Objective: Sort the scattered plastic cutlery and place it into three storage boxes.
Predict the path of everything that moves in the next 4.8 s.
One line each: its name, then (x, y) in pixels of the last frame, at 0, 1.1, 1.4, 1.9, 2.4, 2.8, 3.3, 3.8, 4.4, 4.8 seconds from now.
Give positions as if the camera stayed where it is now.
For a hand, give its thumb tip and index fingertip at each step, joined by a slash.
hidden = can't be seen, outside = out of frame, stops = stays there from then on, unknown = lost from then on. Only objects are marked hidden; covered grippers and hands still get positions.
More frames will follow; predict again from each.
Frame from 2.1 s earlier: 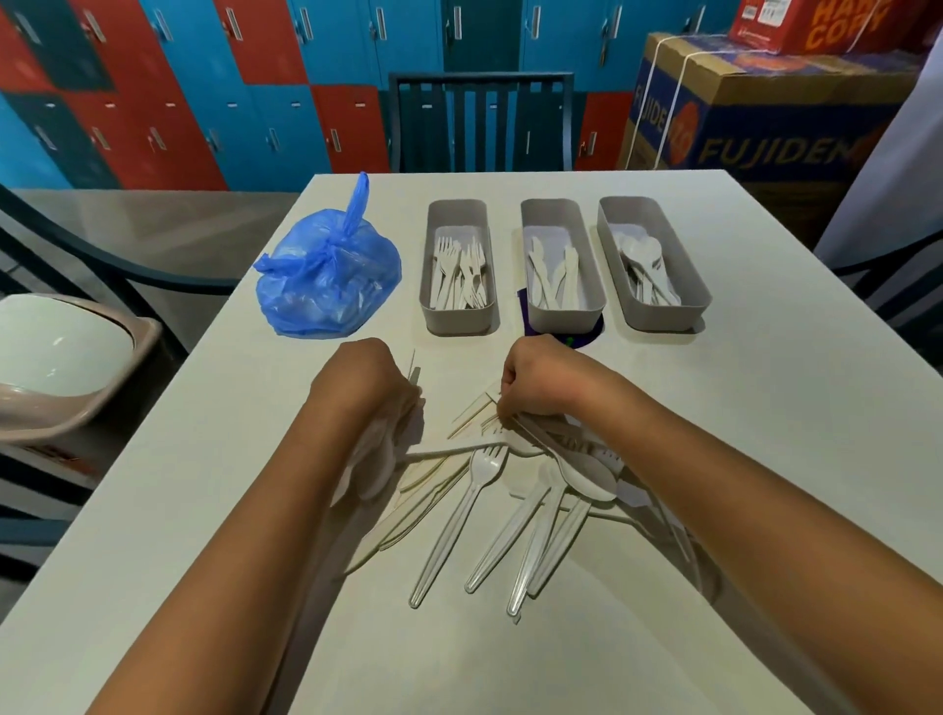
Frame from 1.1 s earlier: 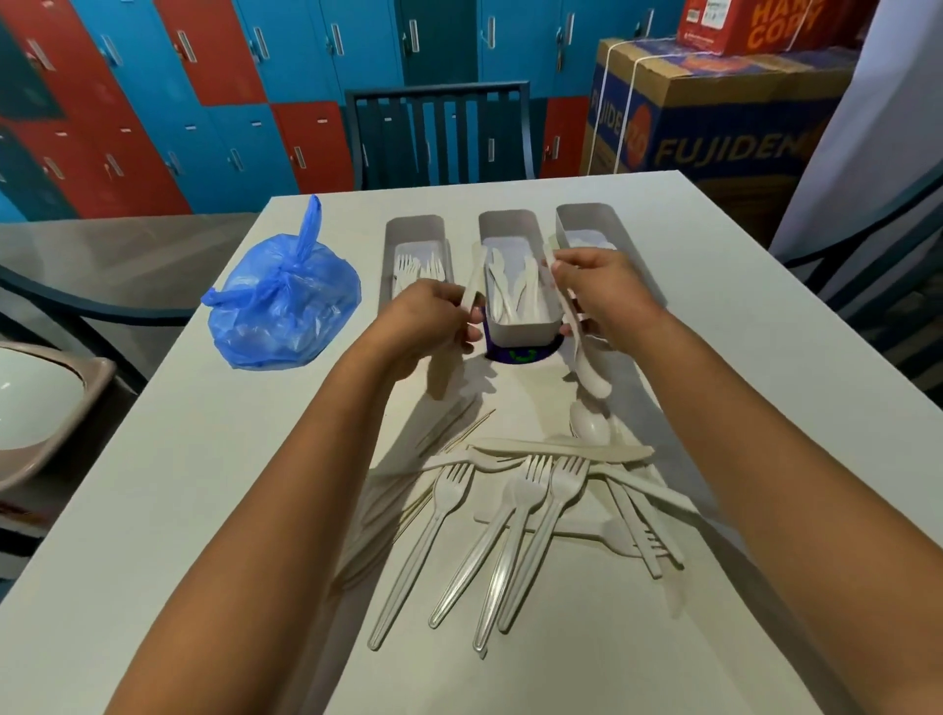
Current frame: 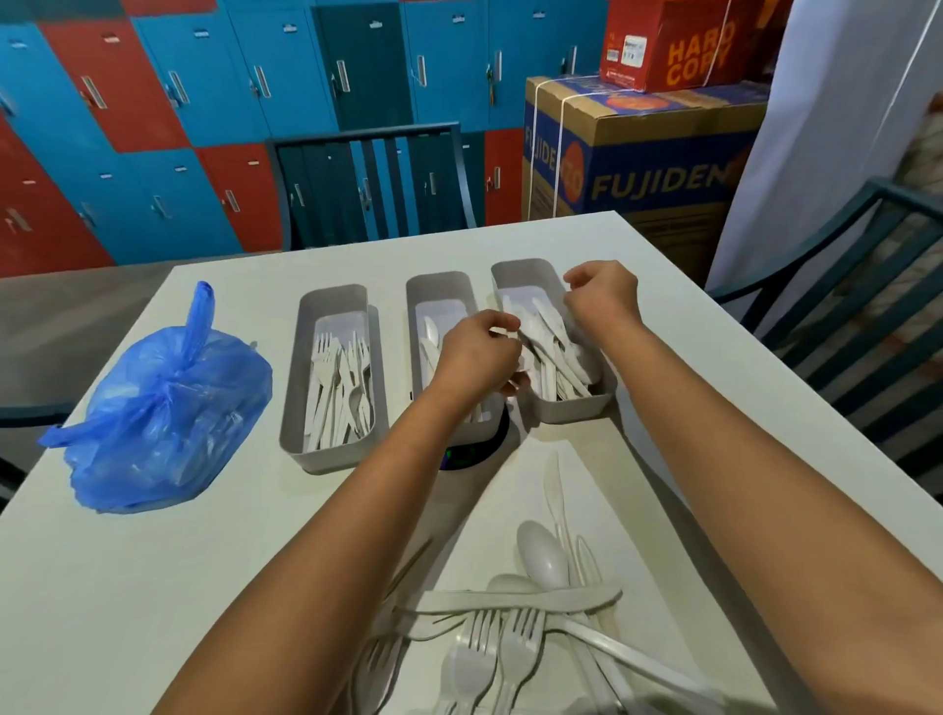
cream plastic knife: (513, 600) (513, 600) (513, 600) (476, 592) (473, 594) (482, 600) (511, 563) (505, 460) (503, 404) (455, 371)
cream plastic knife: hidden hidden hidden hidden (390, 553) (394, 537) (385, 473) (355, 398) (352, 412) (393, 389)
left hand: (501, 352)/(518, 325) (511, 503)/(502, 481) (418, 527)/(407, 506) (387, 571)/(367, 551) (372, 555)/(358, 582) (365, 538)/(360, 563) (349, 497)/(361, 478) (344, 412)/(363, 379) (345, 416)/(353, 373) (358, 419)/(386, 384)
right hand: (577, 294)/(570, 274) (561, 413)/(565, 416) (478, 571)/(482, 564) (488, 589)/(480, 579) (471, 591)/(476, 565) (466, 609)/(475, 575) (466, 535)/(475, 544) (461, 431)/(449, 442) (493, 390)/(451, 372) (460, 344)/(443, 304)

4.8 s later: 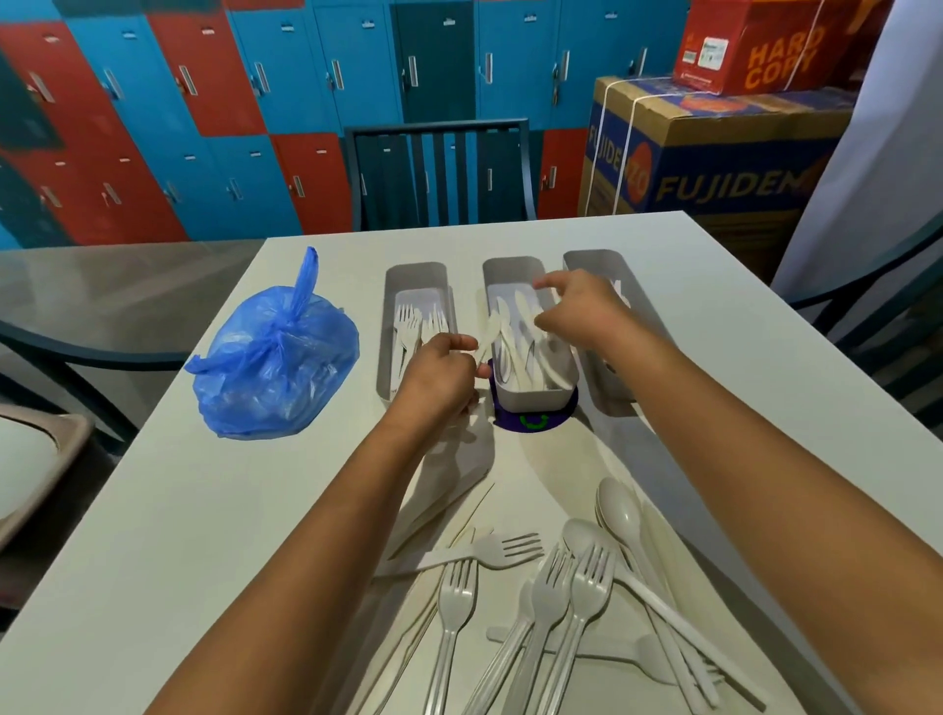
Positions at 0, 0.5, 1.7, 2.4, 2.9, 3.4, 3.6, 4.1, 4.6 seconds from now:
cream plastic knife: (483, 351) (517, 356) hidden hidden hidden hidden hidden hidden hidden
white plastic spoon: (653, 578) (653, 578) (623, 491) (601, 405) (596, 382) (627, 325) (630, 324) hidden hidden
white plastic fork: (457, 554) (457, 554) (486, 560) (482, 551) (498, 421) (434, 353) (431, 346) hidden hidden
white plastic spoon: (653, 607) (653, 607) (653, 607) (653, 607) (653, 607) (653, 607) (653, 607) (653, 607) (640, 569)
white plastic spoon: (656, 601) (656, 601) (656, 601) (656, 601) (656, 601) (656, 601) (656, 601) (656, 601) (636, 575)
left hand: (452, 374)/(476, 346) (525, 332)/(519, 306) (500, 549)/(488, 507) (483, 544)/(495, 502) (511, 407)/(526, 388) (429, 337)/(435, 331) (409, 358)/(431, 352) (423, 328)/(424, 304) (564, 488)/(545, 466)
right hand: (544, 316)/(529, 280) (572, 381)/(584, 391) (620, 441)/(596, 427) (591, 414)/(586, 389) (594, 398)/(587, 369) (626, 342)/(630, 314) (621, 331)/(640, 309) (622, 302)/(624, 272) (597, 498)/(636, 492)

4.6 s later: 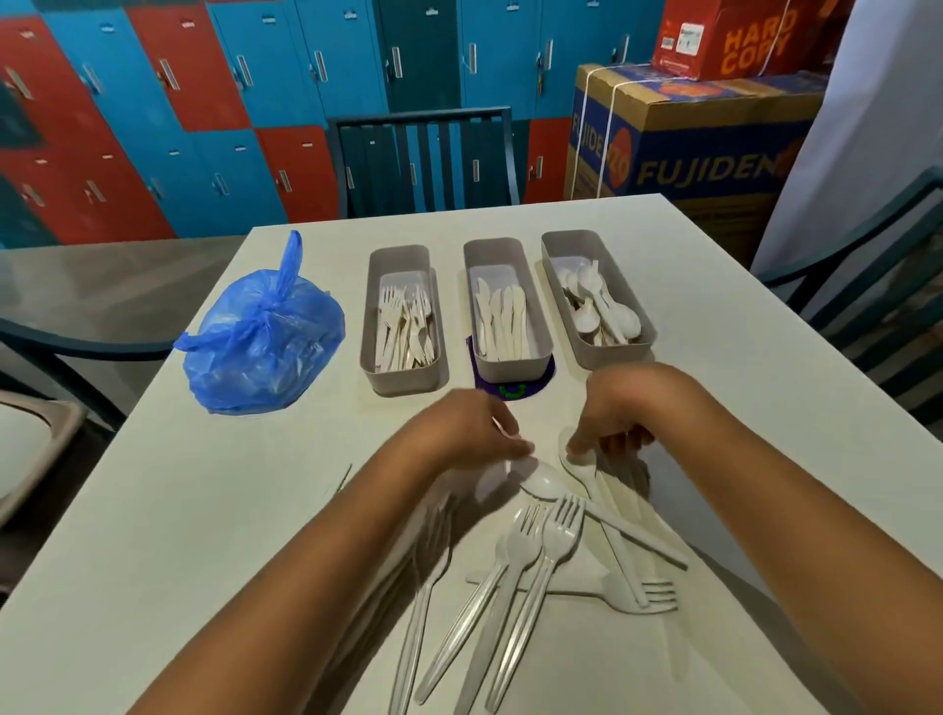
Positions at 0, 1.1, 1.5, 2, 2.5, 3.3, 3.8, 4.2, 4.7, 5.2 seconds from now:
white plastic spoon: (601, 509) (591, 401) (618, 354) (631, 302) (621, 294) stops
white plastic spoon: (595, 510) (469, 376) (497, 368) (560, 305) (577, 267) (577, 289) stops
cream plastic knife: (408, 473) (408, 473) (408, 473) (408, 473) (408, 473) (408, 473) (408, 473) (423, 451) (423, 439) (425, 359)
cream plastic knife: hidden (603, 469) (603, 469) (603, 469) (603, 469) (603, 469) (603, 469) (566, 438) (548, 432) (527, 345)
left hand: (537, 447)/(521, 430) (459, 333)/(484, 297) (515, 327)/(532, 332) (554, 287)/(575, 296) (585, 292)/(562, 257) (558, 309)/(553, 301) (429, 442)/(416, 429) (400, 457)/(391, 459) (405, 439)/(401, 441) (426, 349)/(430, 339)
right hand: (570, 456)/(605, 449) (582, 347)/(579, 355) (590, 313)/(592, 302) (625, 277)/(631, 246) (612, 271)/(626, 243) (582, 313)/(577, 305) (535, 433)/(541, 419) (573, 425)/(572, 411) (547, 428)/(546, 420) (521, 334)/(501, 323)

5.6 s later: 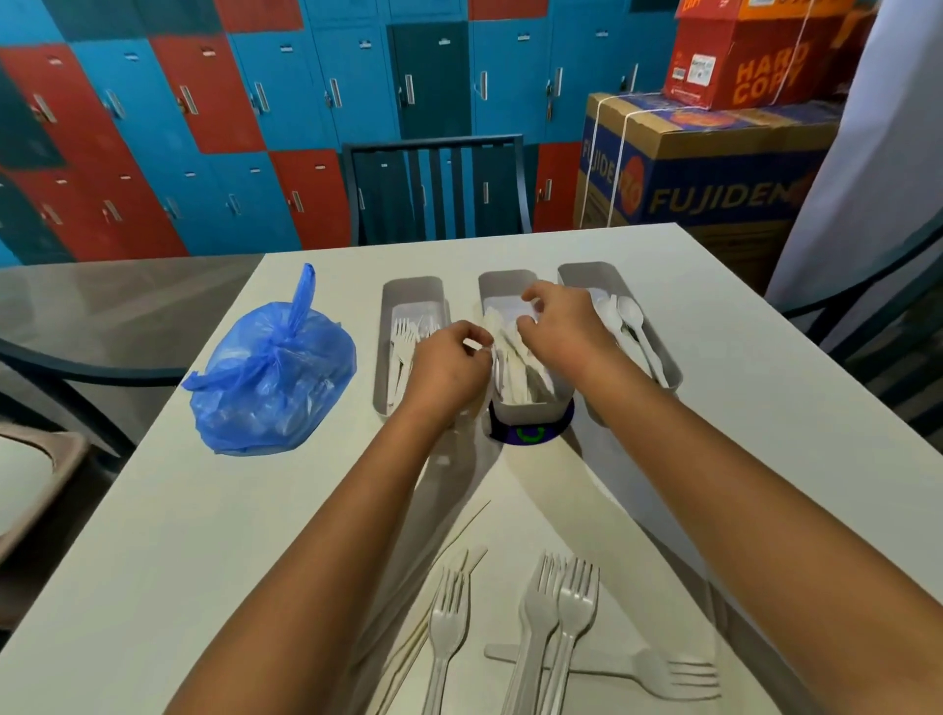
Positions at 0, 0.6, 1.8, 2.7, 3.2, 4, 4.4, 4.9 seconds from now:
white plastic spoon: hidden hidden (343, 485) (413, 344) (509, 357) (612, 327) (609, 337) (609, 337)
cream plastic knife: (424, 572) (424, 572) (422, 537) (542, 332) (538, 357) hidden hidden hidden
left hand: (481, 342)/(491, 337) (495, 363)/(487, 363) (345, 486)/(349, 478) (400, 388)/(408, 332) (491, 372)/(514, 335) (609, 342)/(610, 323) (575, 373)/(576, 356) (470, 559)/(443, 540)
right hand: (527, 315)/(522, 292) (517, 458)/(514, 466) (478, 496)/(469, 495) (534, 347)/(532, 326) (694, 339)/(702, 303) (687, 381)/(713, 355) (699, 387)/(727, 370) (488, 505)/(478, 509)

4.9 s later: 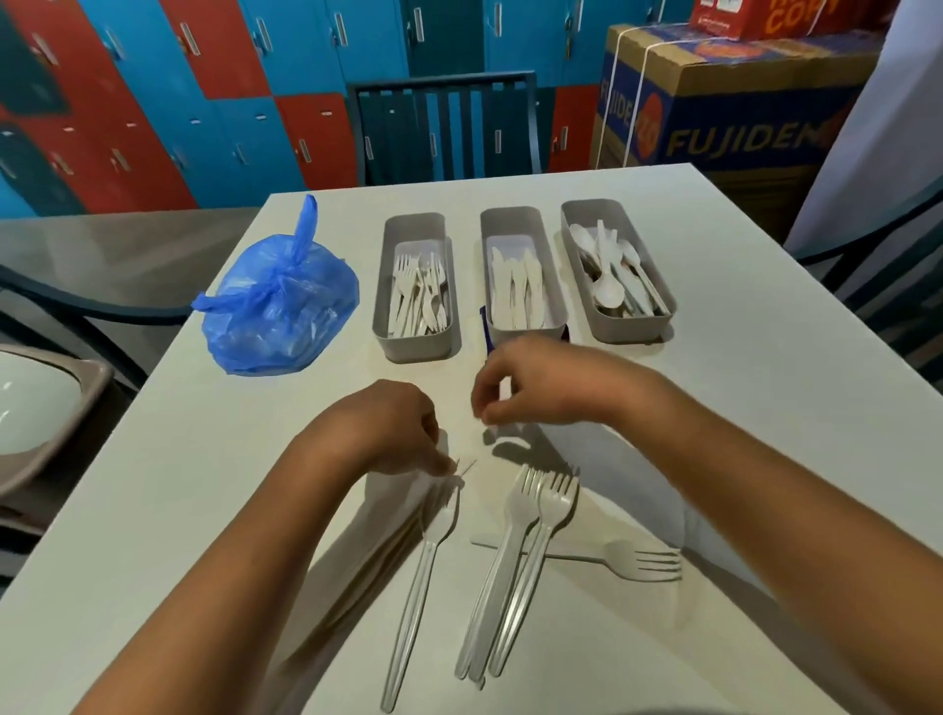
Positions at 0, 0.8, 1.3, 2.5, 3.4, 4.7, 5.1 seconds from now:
white plastic fork: (421, 582) (450, 539) (459, 313) (435, 273) (432, 297) stops
cream plastic knife: (361, 575) (374, 493) (348, 318) (376, 283) (489, 267) hidden hidden
cream plastic knife: (335, 548) (335, 548) (335, 548) (335, 548) (335, 548) (335, 548) (395, 514)
left hand: (458, 463)/(434, 448) (405, 480)/(399, 467) (346, 314)/(367, 311) (372, 306)/(373, 255) (501, 280)/(503, 255) (448, 423)/(433, 408) (416, 462)/(403, 442)
right hand: (475, 415)/(466, 418) (450, 477)/(436, 475) (485, 347)/(483, 349) (435, 276)/(436, 257) (596, 322)/(666, 262) (592, 396)/(638, 381) (468, 431)/(460, 415)

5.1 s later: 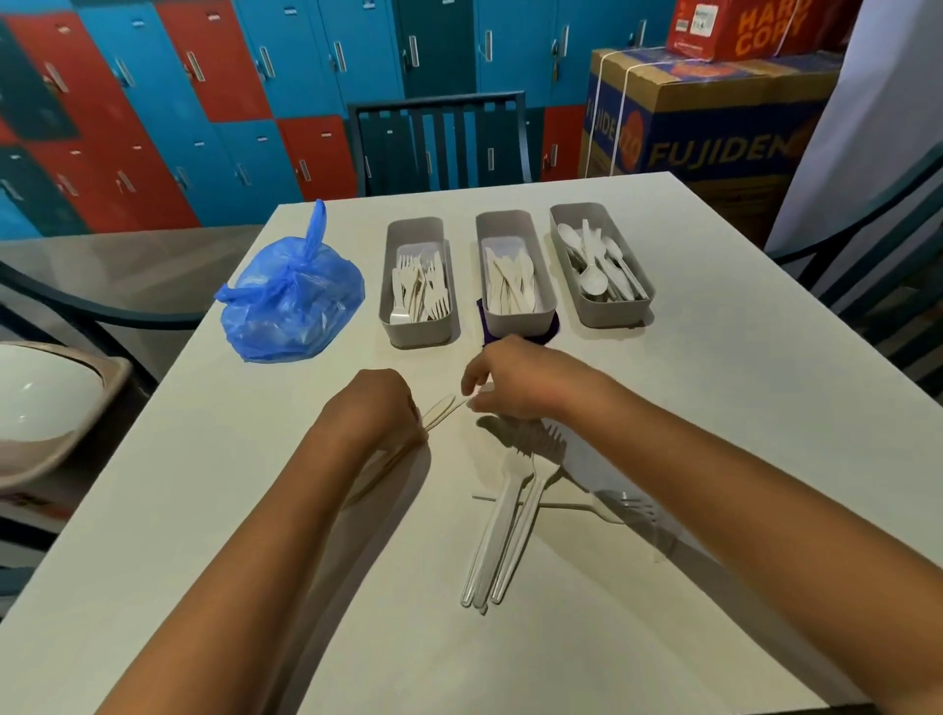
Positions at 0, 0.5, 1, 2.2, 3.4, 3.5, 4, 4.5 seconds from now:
cream plastic knife: (410, 438) (393, 421) (375, 325) (498, 268) hidden hidden hidden hidden
cream plastic knife: (418, 436) (418, 436) (429, 415) (530, 267) hidden hidden hidden hidden
white plastic fork: (498, 519) (498, 519) (498, 519) (498, 519) (486, 501) (483, 498) (455, 408) (399, 291)
white plastic fork: (529, 512) (529, 512) (529, 512) (529, 512) (528, 507) (529, 506) (531, 473) (503, 286)
left hand: (421, 432)/(408, 417) (400, 406)/(392, 404) (358, 328)/(375, 338) (507, 248)/(498, 233) (520, 481)/(498, 457) (517, 477)/(498, 457) (484, 394)/(471, 398) (397, 306)/(421, 283)
right hand: (468, 400)/(460, 389) (438, 412)/(419, 387) (472, 395)/(466, 395) (531, 270)/(532, 261) (541, 456)/(529, 444) (542, 457)/(530, 446) (556, 428)/(551, 423) (549, 322)/(540, 332)

